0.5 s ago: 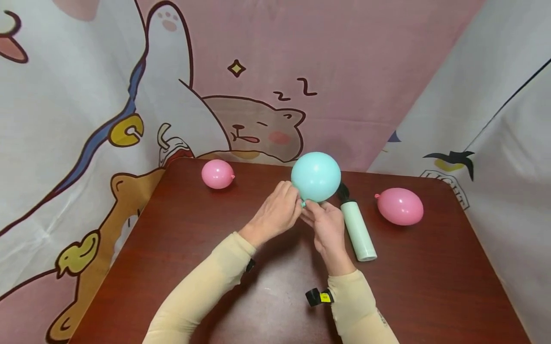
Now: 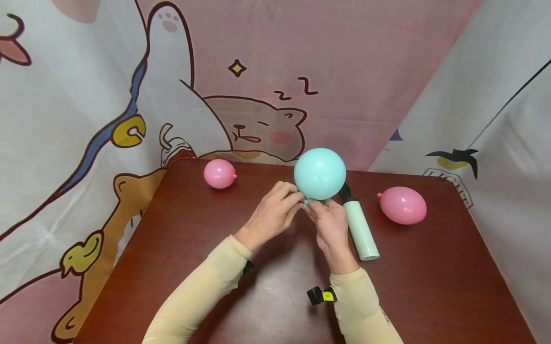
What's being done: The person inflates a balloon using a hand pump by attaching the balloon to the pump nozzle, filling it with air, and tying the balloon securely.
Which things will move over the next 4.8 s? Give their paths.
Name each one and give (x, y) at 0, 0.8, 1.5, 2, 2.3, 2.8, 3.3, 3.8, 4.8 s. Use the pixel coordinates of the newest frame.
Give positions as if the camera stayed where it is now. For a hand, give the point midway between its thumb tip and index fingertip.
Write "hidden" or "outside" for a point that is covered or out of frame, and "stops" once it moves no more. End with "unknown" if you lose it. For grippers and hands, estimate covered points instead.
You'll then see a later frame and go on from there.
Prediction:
light blue balloon: (319, 174) (310, 175) (315, 177) (312, 178) (302, 171) (299, 168) (274, 165) (296, 198) (308, 210)
left hand: (310, 202) (304, 204) (304, 202) (304, 202) (294, 196) (292, 190) (257, 178) (275, 194) (289, 207)
right hand: (314, 198) (309, 201) (310, 200) (306, 203) (300, 201) (303, 197) (313, 209) (321, 201) (326, 206)

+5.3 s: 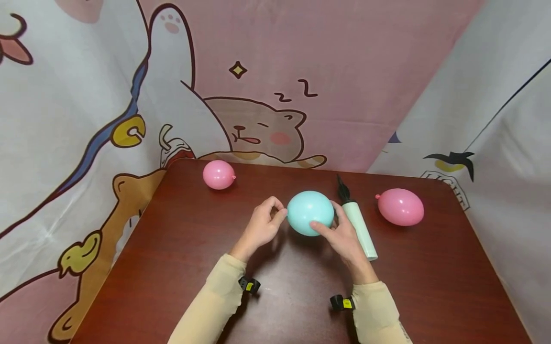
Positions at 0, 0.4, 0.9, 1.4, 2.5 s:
light blue balloon: (310, 213) (314, 216) (331, 211) (370, 210) hidden
left hand: (290, 212) (289, 212) (272, 209) (262, 209) unknown
right hand: (327, 211) (332, 214) (348, 211) (389, 210) unknown

